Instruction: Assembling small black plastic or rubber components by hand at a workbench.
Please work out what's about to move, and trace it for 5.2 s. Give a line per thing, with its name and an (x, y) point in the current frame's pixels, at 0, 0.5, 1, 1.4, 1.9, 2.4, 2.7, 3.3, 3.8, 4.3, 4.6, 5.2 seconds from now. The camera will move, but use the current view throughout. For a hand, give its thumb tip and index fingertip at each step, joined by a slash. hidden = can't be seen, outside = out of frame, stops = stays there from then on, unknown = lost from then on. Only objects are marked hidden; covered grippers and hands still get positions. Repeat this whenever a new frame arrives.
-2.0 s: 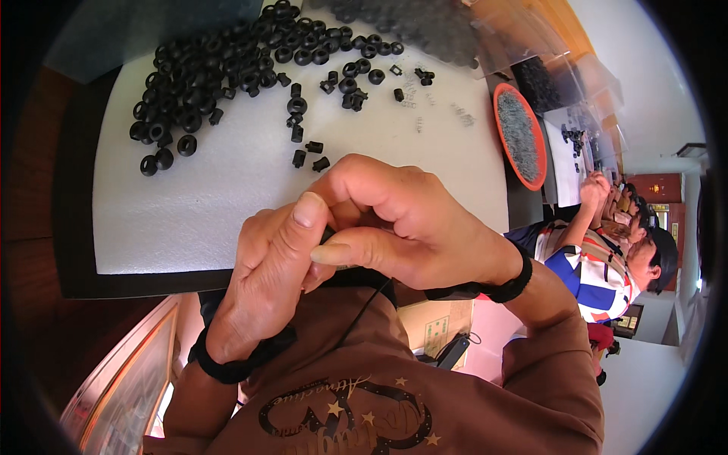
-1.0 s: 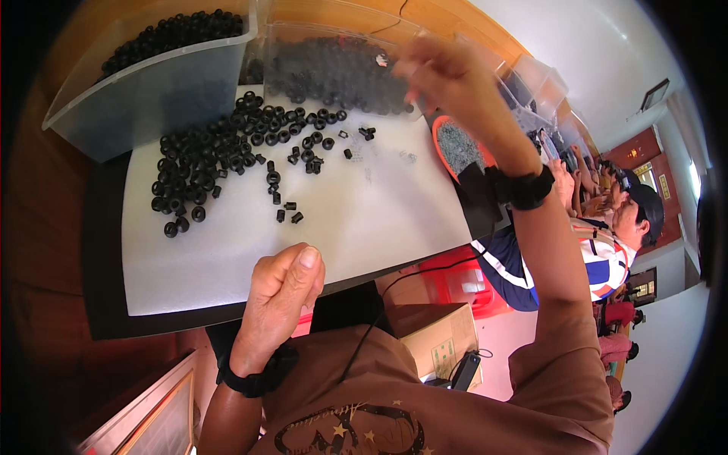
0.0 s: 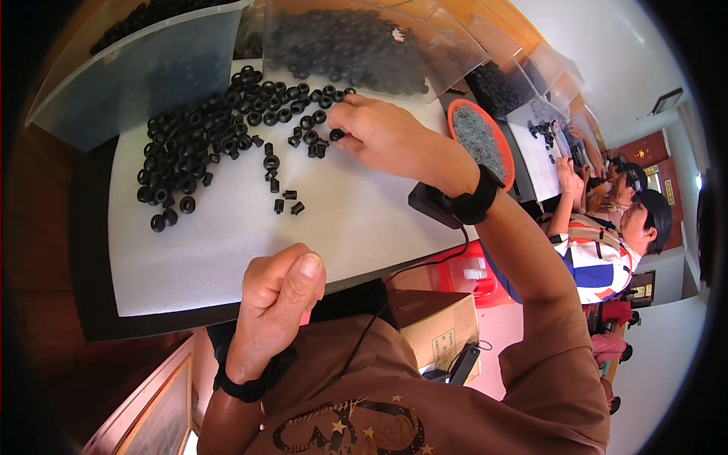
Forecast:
round black cord lock shell: (337, 134) (328, 236) (309, 243) (310, 245) (307, 250) (319, 248) (324, 245) (307, 235) (296, 226) (291, 227) (290, 226) (301, 238)
small metal spring: (374, 158) (374, 158) (374, 158) (374, 158) hidden hidden hidden (378, 192) (297, 217) (291, 224) (288, 229) (301, 241)
left hand: (309, 257)/(308, 295) (317, 243)/(317, 239) (282, 228)/(317, 240) (281, 227)/(304, 248) (284, 240)/(304, 261) (299, 235)/(310, 258) (303, 230)/(314, 255) (280, 221)/(301, 241) (263, 214)/(296, 222) (261, 215)/(299, 227) (259, 215)/(299, 227) (277, 228)/(303, 245)
right hand: (345, 140)/(341, 126) (343, 243)/(336, 220) (395, 200)/(385, 177) (391, 168)/(382, 150) (385, 187)/(378, 166) (378, 175)/(381, 161) (385, 179)/(386, 166) (376, 203)/(376, 191) (305, 223)/(303, 228) (306, 241)/(290, 215) (318, 242)/(304, 209) (353, 177)/(342, 163)

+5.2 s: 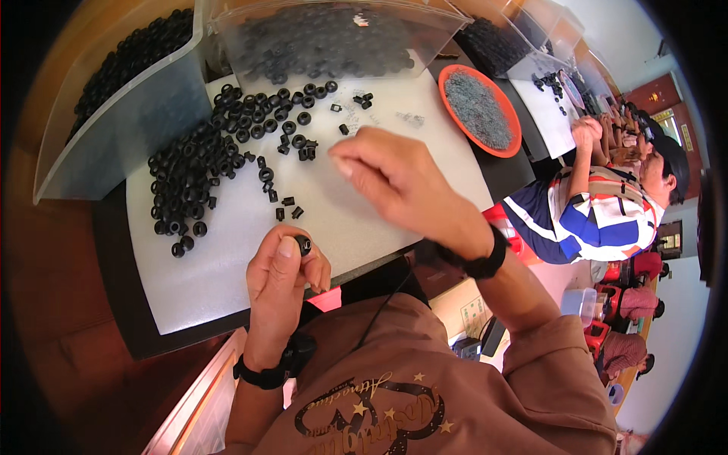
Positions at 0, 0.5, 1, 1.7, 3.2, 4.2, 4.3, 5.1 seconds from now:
round black cord lock shell: (301, 245) (308, 252) (310, 254) (320, 252) (351, 226) (355, 244) (355, 243) (338, 225)
small metal spring: (306, 245) (313, 251) (314, 254) (326, 251) (358, 224) hidden hidden hidden
small black plunger: (312, 144) (313, 143) (336, 151) (370, 162) (368, 223) hidden hidden hidden
left hand: (282, 236)/(311, 245) (294, 243)/(319, 252) (293, 246)/(318, 255) (308, 247)/(325, 250) (332, 208)/(355, 235) (342, 220)/(352, 260) (341, 219)/(348, 265) (312, 205)/(348, 245)
right hand: (348, 175)/(335, 163) (337, 150)/(319, 141) (334, 151)/(326, 145) (384, 170)/(377, 162) (386, 236)/(380, 212) (367, 256)/(343, 234) (365, 254)/(343, 235) (348, 244)/(328, 217)

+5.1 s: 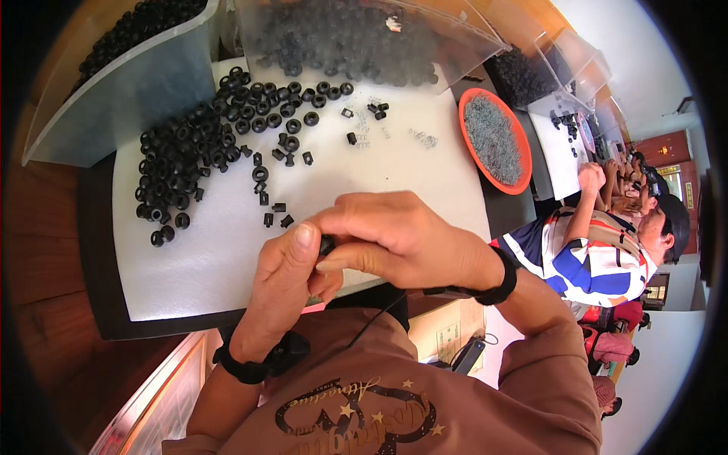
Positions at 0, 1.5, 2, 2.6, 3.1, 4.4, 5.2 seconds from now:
round black cord lock shell: (311, 118) (326, 132) (338, 165) (321, 228) (314, 236) (317, 249) (323, 253)
small metal spring: (387, 133) (387, 133) (387, 133) (387, 133) (387, 133) (321, 245) (332, 249)
left hand: (301, 218)/(334, 265) (357, 249)/(346, 280) (344, 242)/(347, 264) (294, 214)/(336, 238) (287, 220)/(328, 237) (290, 226)/(327, 264) (296, 228)/(339, 250)
right hand: (334, 268)/(316, 236) (349, 143)/(336, 127) (357, 177)/(355, 160) (338, 246)/(328, 220) (329, 254)/(313, 225) (335, 242)/(334, 238) (339, 269)/(307, 236)

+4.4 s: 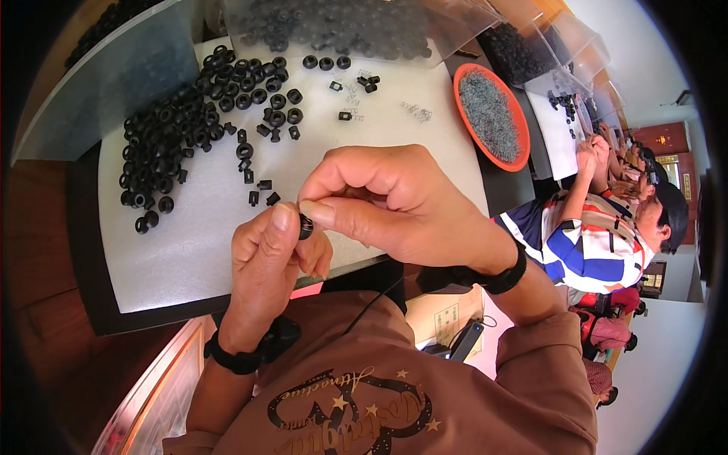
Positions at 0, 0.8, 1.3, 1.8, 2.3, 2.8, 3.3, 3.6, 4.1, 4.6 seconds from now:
round black cord lock shell: (304, 226) (310, 231) (322, 228) (326, 229) (326, 229) (319, 229) (311, 229) stops
small metal spring: (306, 221) (316, 227) (321, 230) (320, 232) (320, 231) (316, 230) (313, 232) hidden hidden hidden
small black plunger: (345, 116) (345, 116) (345, 116) (341, 115) (344, 108) (327, 193) (328, 224) (328, 231) (322, 228) (321, 229)
left hand: (274, 203)/(315, 242) (281, 205)/(327, 227) (302, 211)/(325, 232) (310, 213)/(324, 240) (311, 215)/(324, 240) (301, 210)/(321, 236) (290, 207)/(322, 233) (294, 209)/(322, 234) (290, 206)/(322, 231) (292, 206)/(324, 227)
right hand: (321, 217)/(321, 214) (327, 248)/(291, 212) (349, 203)/(333, 176) (366, 122)/(358, 113) (362, 120)/(353, 107) (346, 208)/(335, 191) (342, 235)/(327, 221) (334, 247)/(329, 217) (326, 243)/(315, 214) (336, 240)/(319, 219)

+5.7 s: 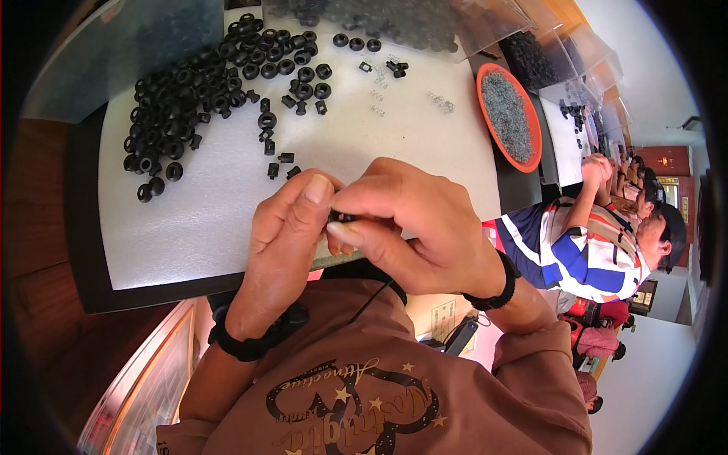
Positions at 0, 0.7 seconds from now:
small black plunger: (345, 217) (368, 204)
right hand: (344, 227)/(336, 201) (375, 219)/(372, 194)

